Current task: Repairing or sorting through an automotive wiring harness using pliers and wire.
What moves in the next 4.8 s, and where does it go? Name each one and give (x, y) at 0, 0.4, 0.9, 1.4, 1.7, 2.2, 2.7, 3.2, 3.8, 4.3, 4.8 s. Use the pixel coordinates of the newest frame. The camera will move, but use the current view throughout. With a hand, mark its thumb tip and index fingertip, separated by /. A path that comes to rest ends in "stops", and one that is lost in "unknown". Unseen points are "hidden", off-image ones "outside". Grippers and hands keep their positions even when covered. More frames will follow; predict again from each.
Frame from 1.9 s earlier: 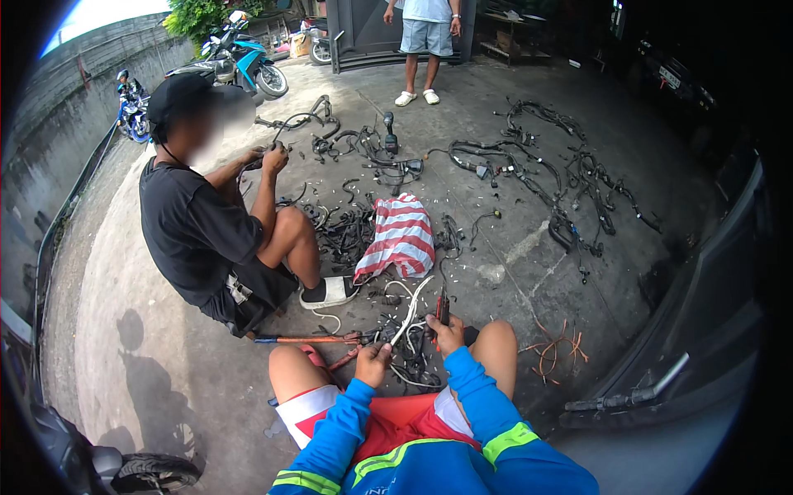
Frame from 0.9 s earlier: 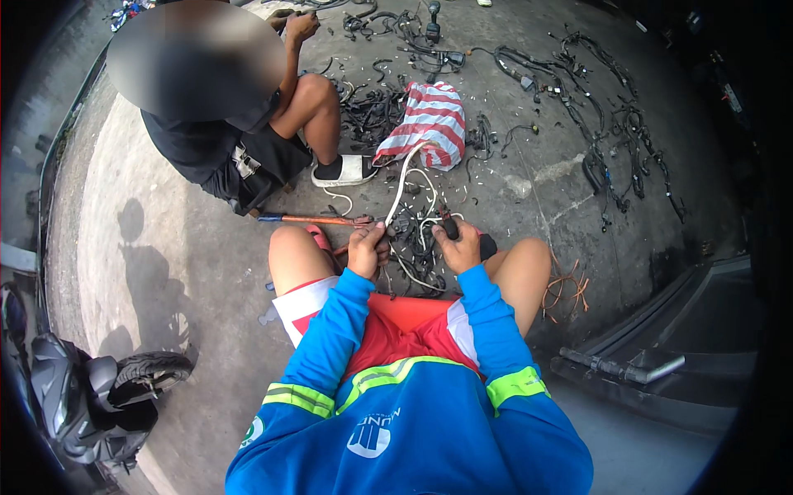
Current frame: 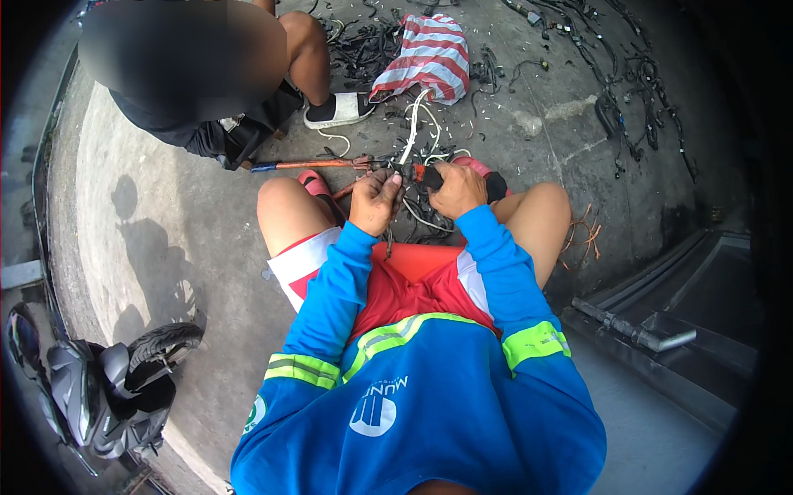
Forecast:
white insulated cable: (409, 146) (406, 153) (396, 155) (390, 159) (383, 156) (394, 156) (407, 161) (402, 169) (412, 169) (447, 198) (428, 176)
orange and black utility knife: (425, 174) (426, 177) (474, 174) (431, 184) (426, 174) (423, 185) (428, 186) (496, 146) (449, 188) (534, 132) (465, 193)
left hand: (397, 176)/(400, 193) (398, 181)/(402, 198) (385, 182)/(394, 192) (370, 176)/(382, 193) (373, 180)/(379, 190) (381, 179)/(391, 185) (398, 189)/(393, 206) (389, 195)/(391, 208) (397, 191)/(397, 200) (417, 220)/(420, 212) (407, 201)/(410, 201)
right hand: (435, 190)/(437, 175) (434, 182)/(437, 174) (467, 184)/(475, 177) (427, 193)/(432, 181) (425, 192)/(430, 165) (431, 196)/(436, 187) (436, 193)/(443, 187) (489, 159)/(494, 157) (464, 198)/(466, 184) (552, 153)/(553, 146) (495, 206)/(496, 199)

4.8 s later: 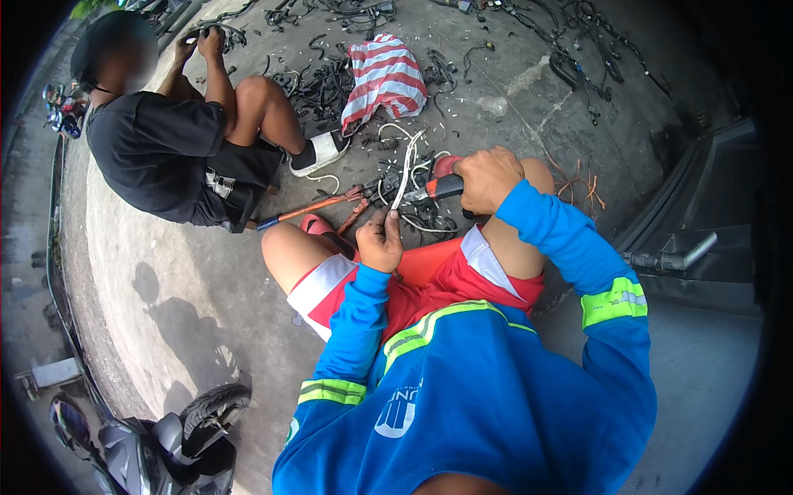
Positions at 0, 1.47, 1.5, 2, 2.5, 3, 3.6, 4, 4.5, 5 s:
white insulated cable: (404, 183) (388, 183) (381, 184) (413, 187) (424, 185) (429, 190) (403, 175) (394, 166) (394, 175) (385, 180)
orange and black utility knife: (441, 187) (451, 124) (445, 132) (433, 171) (426, 173) (443, 157) (431, 176) (420, 191) (416, 190) (426, 189)
left hand: (392, 211)/(396, 211) (382, 215)/(384, 214) (373, 213)/(376, 212) (394, 214)/(406, 219) (413, 214)/(411, 226) (413, 210)/(414, 223) (395, 199)/(403, 204) (387, 198)/(398, 205) (395, 203)/(395, 214) (388, 203)/(397, 210)
right hand: (471, 189)/(470, 182) (465, 140)/(470, 133) (453, 148)/(459, 141) (413, 169)/(413, 173) (426, 183)/(433, 178) (432, 168)/(437, 175) (426, 187)/(434, 184) (429, 201)/(435, 190) (427, 196)/(430, 188) (427, 198)/(431, 185)

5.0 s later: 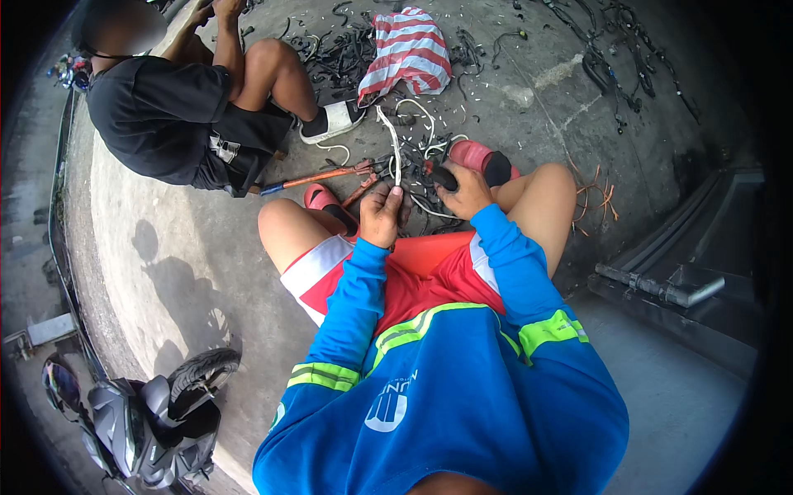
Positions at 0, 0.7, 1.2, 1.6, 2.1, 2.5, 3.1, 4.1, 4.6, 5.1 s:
white insulated cable: (398, 161) (414, 161) (409, 166) (394, 165) (401, 161) (402, 156) (387, 164) (399, 169) (426, 176) (418, 174)
orange and black utility knife: (440, 174) (435, 186) (465, 150) (450, 171) (426, 188) (426, 176) (451, 175) (501, 133) (456, 172) (466, 191)
left hand: (398, 185)/(407, 194) (407, 190)/(406, 205) (403, 191)/(404, 204) (393, 189)/(403, 189) (394, 190)/(400, 202) (399, 185)/(399, 197) (382, 195)/(395, 200) (381, 209)/(387, 221) (407, 212)/(421, 205) (398, 204)/(406, 194)
right hand: (440, 184)/(445, 171) (441, 195)/(446, 182) (464, 163)/(470, 163) (445, 180)/(450, 172) (435, 198)/(435, 182) (429, 189)/(433, 178) (449, 182)/(456, 175) (497, 149)/(501, 147) (424, 178)/(427, 182) (484, 201)/(482, 186)

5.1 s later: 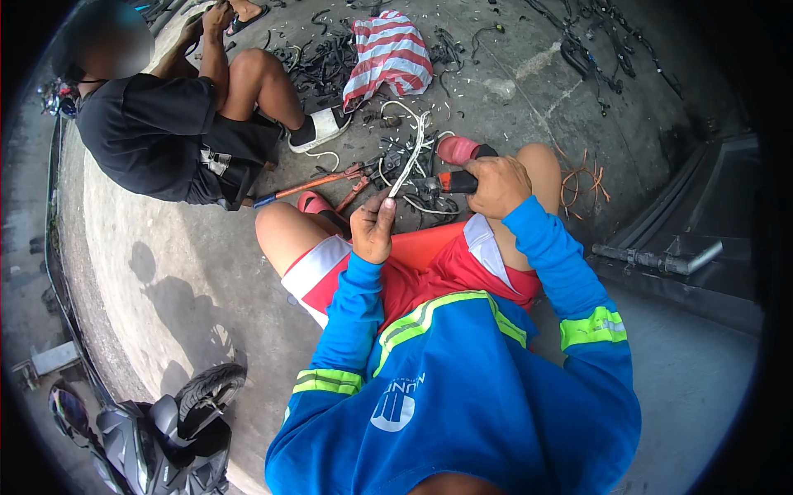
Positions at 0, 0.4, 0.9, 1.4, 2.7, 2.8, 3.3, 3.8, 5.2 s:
white insulated cable: (406, 170) (410, 177) (406, 178) hidden (406, 174) (410, 172) (436, 165) (456, 150) (393, 157)
orange and black utility knife: (455, 182) (455, 175) (471, 162) (458, 182) (471, 141) (465, 134) (456, 148) (453, 167) (423, 179)
right hand: (474, 190)/(471, 176) (481, 184)/(479, 171) (490, 183)/(492, 166) (487, 188)/(480, 177) (470, 153)/(477, 148) (456, 152)/(460, 151) (438, 150)/(438, 151) (440, 171)/(449, 169) (435, 187)/(434, 172)

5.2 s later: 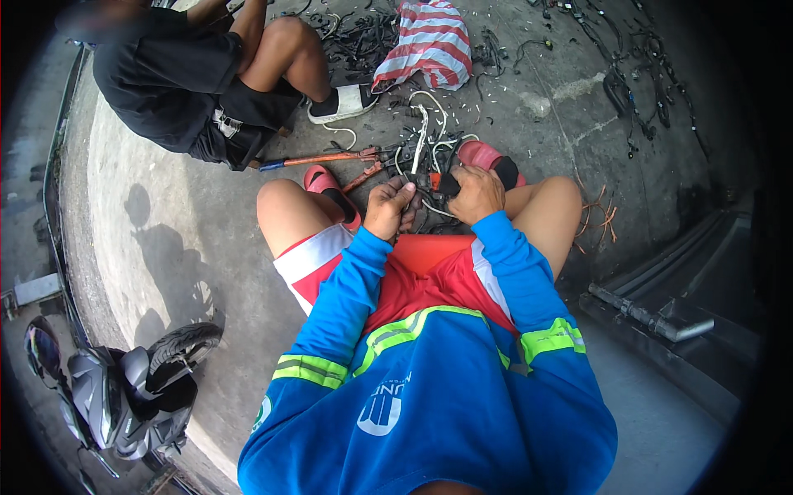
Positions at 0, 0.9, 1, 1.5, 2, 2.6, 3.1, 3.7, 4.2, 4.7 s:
white insulated cable: (418, 153) (426, 185) (432, 177) (422, 162) (420, 165) (415, 166) (424, 162) (407, 169) (422, 164) (427, 169)
orange and black utility knife: (442, 182) (510, 143) (499, 165) (447, 193) (441, 183) (459, 176) (440, 188) (504, 141) (459, 191) (463, 183)
left hand: (412, 184)/(417, 193) (413, 208)/(410, 219) (415, 199)/(417, 215) (422, 196)/(424, 205) (416, 188)/(415, 204) (414, 191)/(420, 194) (418, 191)/(420, 203) (391, 194)/(394, 214) (409, 197)/(414, 203) (413, 201)/(415, 203)
right hand: (452, 193)/(454, 178) (508, 156)/(513, 153) (493, 177)/(497, 169) (457, 205)/(457, 190) (449, 189)/(452, 181) (457, 187)/(461, 177) (451, 202)/(450, 184) (501, 154)/(506, 148) (476, 202)/(475, 185) (493, 193)/(488, 181)

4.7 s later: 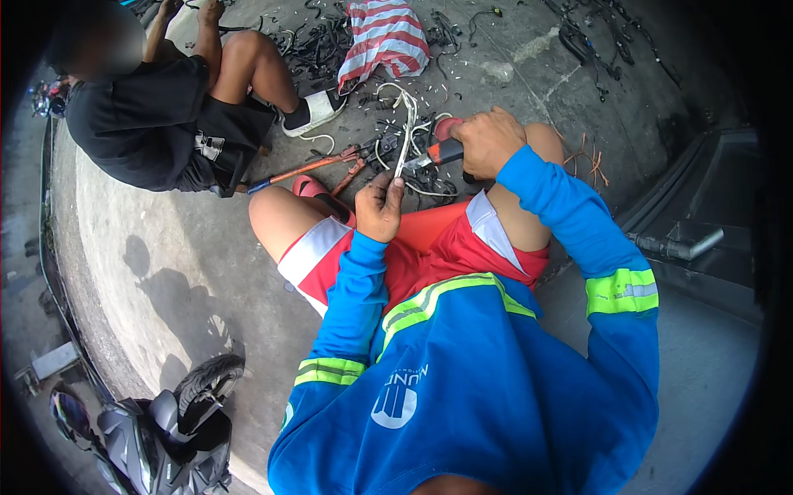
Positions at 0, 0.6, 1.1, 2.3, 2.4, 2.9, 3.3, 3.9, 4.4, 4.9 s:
orange and black utility knife: (442, 152) (441, 150) (445, 152) (442, 157) (429, 170) (418, 171) (418, 164) (458, 141) (425, 174) (427, 170)
right hand: (473, 154)/(466, 144) (466, 152)/(463, 144) (471, 155)/(469, 148) (432, 164)/(438, 157) (439, 181)/(440, 162) (438, 179)/(431, 164) (432, 171)/(431, 163) (455, 154)/(458, 148) (440, 185)/(434, 164) (439, 178)/(438, 165)

